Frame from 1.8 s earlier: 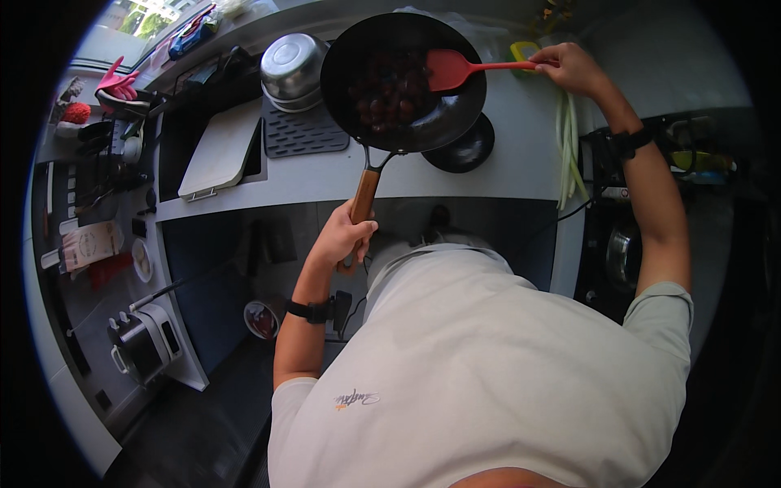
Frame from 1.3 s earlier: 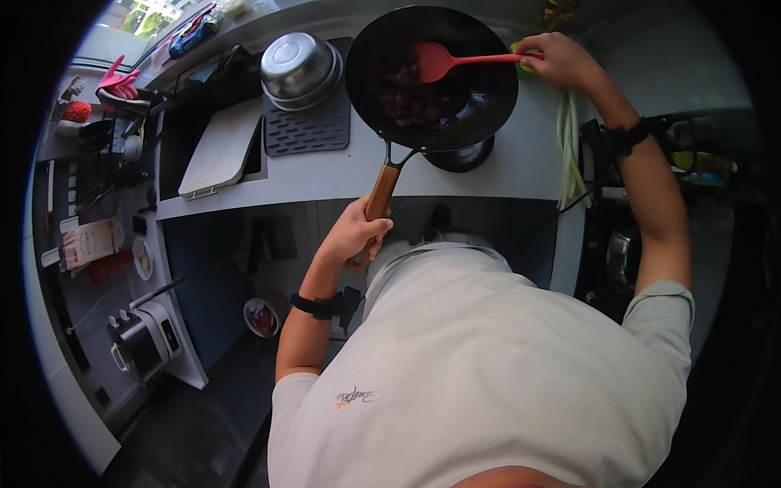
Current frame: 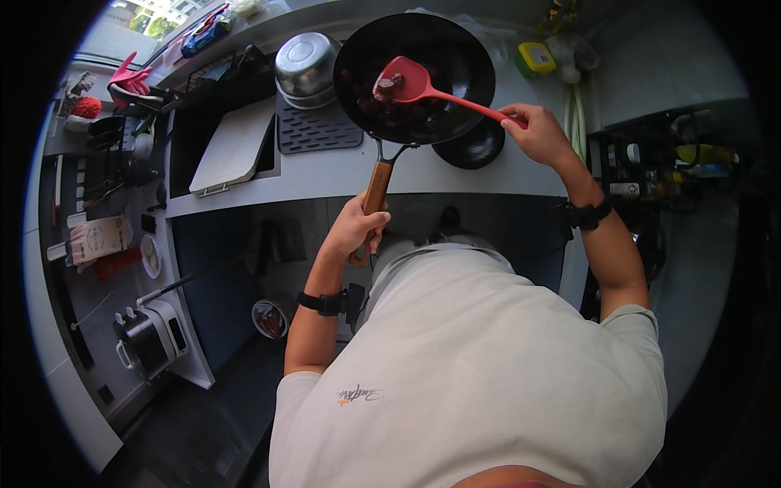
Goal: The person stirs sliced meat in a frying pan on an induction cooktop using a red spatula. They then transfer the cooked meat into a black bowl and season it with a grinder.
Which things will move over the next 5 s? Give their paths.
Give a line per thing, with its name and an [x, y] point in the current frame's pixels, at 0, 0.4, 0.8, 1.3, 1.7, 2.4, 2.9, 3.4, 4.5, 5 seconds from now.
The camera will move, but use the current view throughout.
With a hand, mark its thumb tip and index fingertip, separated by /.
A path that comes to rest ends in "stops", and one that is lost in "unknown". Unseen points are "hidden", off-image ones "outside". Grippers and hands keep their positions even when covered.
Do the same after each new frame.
black frying pan with wooden handle: [414, 79] [404, 79] [379, 80] [372, 83] [375, 85] [395, 84] [419, 94] [427, 90] [402, 82] [371, 79]
red spatula: [433, 93] [448, 91] [518, 122] [496, 136] [502, 128] [504, 77] [487, 92] [437, 85] [455, 86] [519, 127]
left hand: [389, 216]/[384, 208] [381, 216]/[376, 209] [361, 215]/[356, 210] [358, 220]/[354, 212] [362, 221]/[356, 214] [377, 223]/[370, 216] [396, 232]/[390, 221] [399, 226]/[392, 217] [382, 220]/[377, 210] [358, 210]/[353, 204]
right hand: [502, 121]/[498, 113] [524, 133]/[519, 124] [579, 183]/[574, 171] [534, 171]/[534, 163] [542, 166]/[541, 155] [583, 127]/[577, 114] [543, 80]/[540, 72] [495, 85]/[491, 78] [529, 111]/[524, 102] [579, 164]/[577, 154]

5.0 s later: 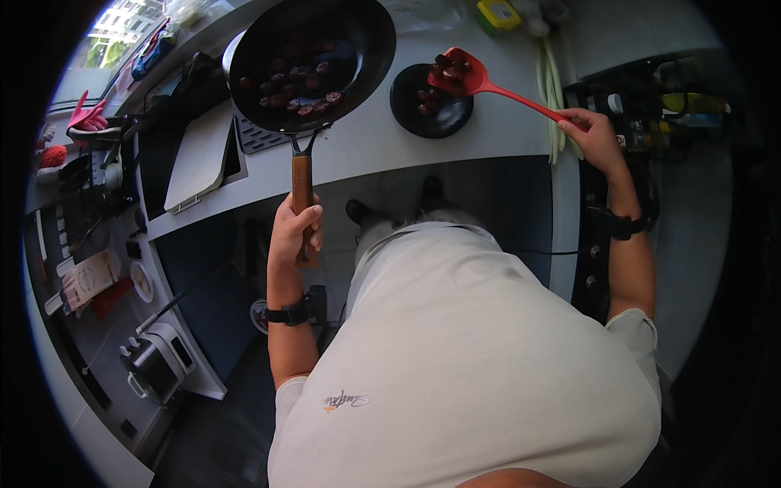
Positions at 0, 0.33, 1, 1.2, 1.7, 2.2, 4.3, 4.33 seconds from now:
black frying pan with wooden handle: [312, 63] [308, 67] [322, 61] [325, 59] [341, 58] [372, 62] [308, 64] [308, 65]
red spatula: [489, 88] [473, 93] [487, 75] [494, 64] [438, 39] [381, 32] [476, 93] [474, 90]
left hand: [320, 207]/[315, 200] [318, 210]/[314, 203] [327, 209]/[322, 203] [330, 208]/[325, 202] [345, 213]/[339, 203] [362, 217]/[355, 207] [319, 201]/[315, 195] [319, 201]/[314, 195]
right hand: [561, 123]/[558, 111] [521, 118]/[522, 109] [537, 116]/[537, 103] [553, 111]/[555, 97] [517, 32]/[518, 26] [442, 6]/outside [532, 118]/[532, 109] [529, 117]/[529, 108]

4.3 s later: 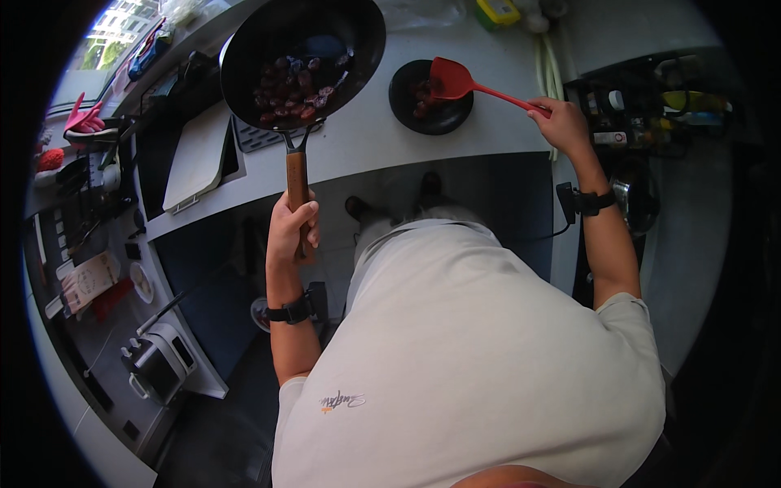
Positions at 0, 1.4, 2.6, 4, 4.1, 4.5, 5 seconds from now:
black frying pan with wooden handle: [303, 62] [315, 53] stops
red spatula: [476, 87] [461, 76] [457, 88] [457, 95] [454, 93] [457, 77] [472, 65]
right hand: [533, 114]/[533, 105] [510, 115]/[512, 103] [507, 125]/[507, 113] [507, 132]/[504, 120] [504, 132]/[502, 120] [506, 122]/[503, 108] [517, 113]/[518, 101]

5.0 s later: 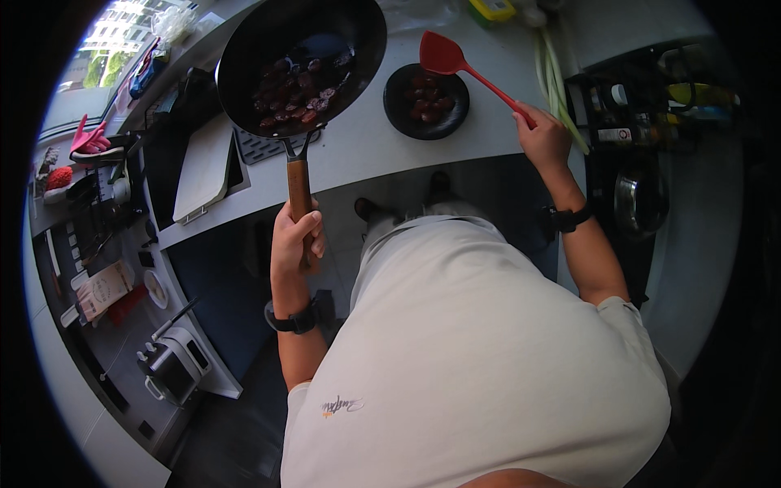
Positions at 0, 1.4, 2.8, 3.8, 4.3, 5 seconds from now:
black frying pan with wooden handle: [301, 65] [371, 98] [364, 87] [277, 128] [281, 127] [290, 119]
red spatula: [466, 67] [417, 104] [419, 57] [454, 87] [458, 83] [464, 71]
left hand: [318, 212]/[315, 204] [375, 254]/[368, 244] [372, 235]/[364, 226] [318, 271]/[313, 261] stops
right hand: [515, 115]/[515, 101] [487, 84]/[483, 70] [519, 66]/[510, 53] [513, 95]/[512, 85] [520, 82]/[512, 74] [525, 76]/[517, 72]

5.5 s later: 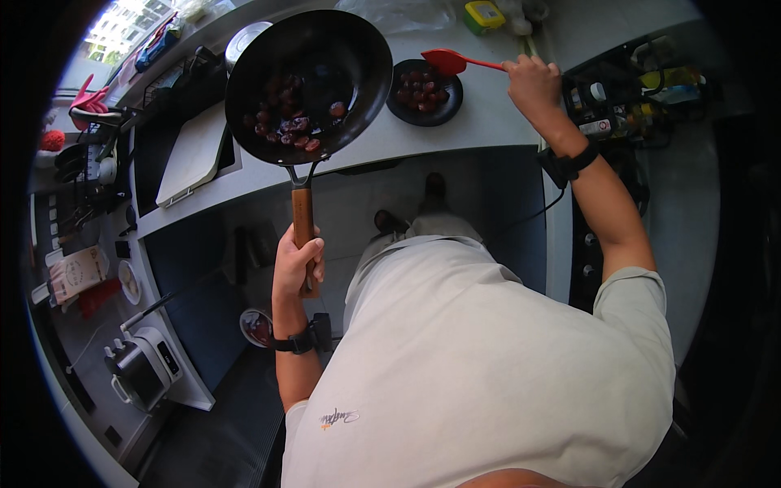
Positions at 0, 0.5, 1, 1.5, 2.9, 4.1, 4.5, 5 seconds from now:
black frying pan with wooden handle: [309, 87] [310, 83] [345, 80] [380, 75] [387, 67] [376, 56] [377, 61] [377, 54]
red spatula: [465, 61] [470, 71] [503, 48] [442, 101] [386, 69] [421, 37] [420, 62] [394, 56]
left hand: [321, 240]/[316, 232] [316, 239]/[310, 231] [339, 230]/[334, 222] [363, 231]/[356, 221] [379, 200]/[373, 192] [400, 186]/[389, 185] stops
right hand: [516, 73]/[506, 67] [515, 92]/[506, 85] [576, 111]/[574, 96] [511, 103]/[511, 93] [464, 81]/[440, 70] [494, 49]/[469, 38] [479, 61]/[457, 54] [448, 58]/[437, 50]

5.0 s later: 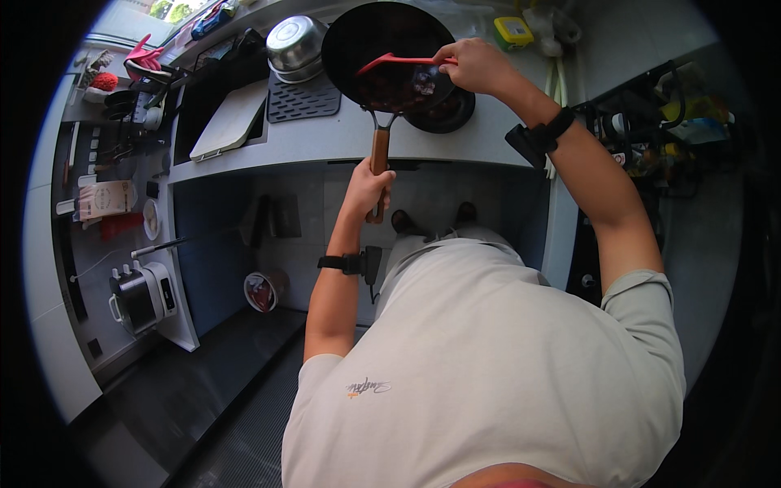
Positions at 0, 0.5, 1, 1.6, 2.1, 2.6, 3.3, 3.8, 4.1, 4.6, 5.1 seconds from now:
black frying pan with wooden handle: [389, 57] [383, 57] [379, 56] [373, 58] [377, 57] [371, 58] stops
red spatula: [399, 60] [419, 69] [424, 65] [430, 68] [446, 73] [433, 53] [444, 66] [456, 62] [428, 56] [419, 54] [422, 67]
left hand: [394, 173]/[385, 171] [391, 170]/[383, 167] [389, 168]/[381, 167] [382, 168]/[375, 166] [382, 171]/[374, 169] [380, 169]/[372, 167] stops
right hand: [447, 66]/[440, 58] [465, 68]/[458, 65] [469, 61]/[461, 59] [477, 67]/[470, 63] [504, 85]/[496, 82] [477, 53]/[469, 49] [494, 70]/[487, 67] [512, 76]/[503, 70] [474, 64]/[466, 60] [465, 61]/[456, 58] [464, 68]/[456, 66]

